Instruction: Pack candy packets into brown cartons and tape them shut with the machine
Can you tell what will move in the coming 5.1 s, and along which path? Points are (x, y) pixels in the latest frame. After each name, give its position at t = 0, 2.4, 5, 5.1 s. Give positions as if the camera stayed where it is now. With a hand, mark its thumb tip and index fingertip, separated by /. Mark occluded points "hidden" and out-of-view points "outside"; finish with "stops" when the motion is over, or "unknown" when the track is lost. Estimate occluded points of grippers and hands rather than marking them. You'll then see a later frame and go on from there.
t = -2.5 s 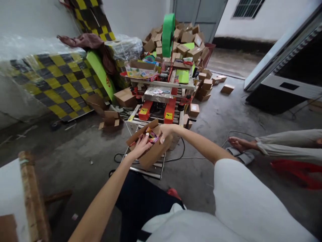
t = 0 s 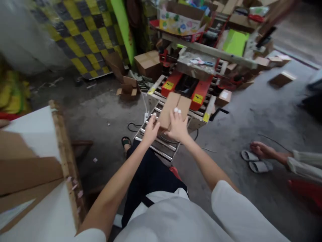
brown carton of candy packets: (28, 190) (169, 132) (169, 136) (171, 134)
right hand: (165, 129)/(173, 110) (182, 109)/(181, 107) (176, 113)/(174, 105) (182, 110)/(179, 102)

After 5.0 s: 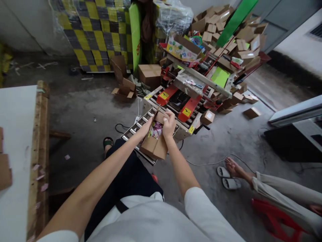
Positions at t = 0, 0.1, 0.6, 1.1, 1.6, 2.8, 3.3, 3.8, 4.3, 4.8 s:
brown carton of candy packets: (156, 136) (159, 135) (159, 129) (169, 108) (171, 103) hidden hidden hidden hidden hidden
brown carton of candy packets: (5, 171) (5, 171) (5, 171) (5, 171) outside hidden (75, 153) (168, 135) (164, 135) (165, 134)
left hand: (154, 117)/(159, 119) (159, 125)/(160, 122) (160, 127)/(164, 127) (85, 150)/(84, 142) outside unknown
right hand: (166, 119)/(165, 112) (171, 117)/(170, 111) (149, 153)/(154, 136) (162, 113)/(172, 104) (124, 151)/(122, 146) outside (131, 136)/(129, 120) (190, 133)/(186, 127) (170, 148)/(164, 141) (171, 143)/(171, 141)

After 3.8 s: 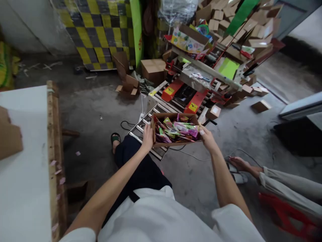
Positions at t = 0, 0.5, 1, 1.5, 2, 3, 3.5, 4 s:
brown carton of candy packets: (176, 130) (171, 130) (172, 129) (173, 129) (171, 132) (166, 134) (167, 132) hidden
left hand: (155, 128)/(154, 118) (177, 137)/(179, 125) (175, 129)/(178, 122) (175, 132)/(167, 113) (173, 135)/(167, 125) (164, 130)/(164, 122) (163, 128)/(164, 121) (116, 154)/(113, 146)
right hand: (198, 128)/(193, 121) (178, 143)/(171, 136) (178, 138)/(178, 136) (174, 128)/(171, 126) (178, 127)/(179, 121) (172, 122)/(172, 112) (157, 155)/(163, 134) unknown

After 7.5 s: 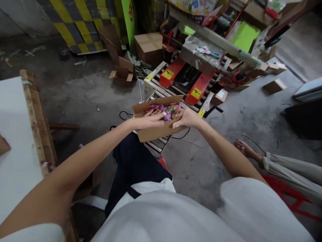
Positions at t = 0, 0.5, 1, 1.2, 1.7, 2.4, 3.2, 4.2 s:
brown carton of candy packets: (160, 118) (163, 119) (166, 121) (162, 125) (163, 124) (165, 125) (165, 125) (167, 123)
left hand: (162, 124)/(166, 115) (164, 127)/(157, 105) (165, 126)/(156, 106) (165, 129)/(159, 118) (160, 126)/(156, 113) (168, 146)/(162, 124) (155, 145)/(154, 121) (164, 126)/(165, 116)
right hand: (171, 127)/(176, 123) (162, 117)/(160, 115) (163, 109)/(162, 106) (165, 116)/(163, 103) (163, 119)/(159, 108) (163, 113)/(160, 104) (153, 145)/(157, 126) (156, 142)/(159, 127)

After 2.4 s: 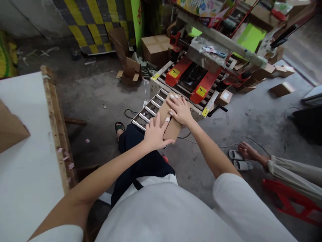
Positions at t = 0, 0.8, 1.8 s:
left hand: (173, 140)/(167, 119) (160, 138)/(159, 116) (169, 120)/(170, 112)
right hand: (168, 108)/(166, 100) (158, 138)/(162, 120) (160, 135)/(164, 122)

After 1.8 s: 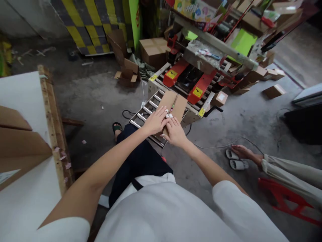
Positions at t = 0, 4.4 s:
brown carton of candy packets: (20, 153) (160, 113)
left hand: (166, 120)/(167, 112) (160, 114)/(163, 107)
right hand: (158, 135)/(161, 121) (166, 94)/(168, 97)

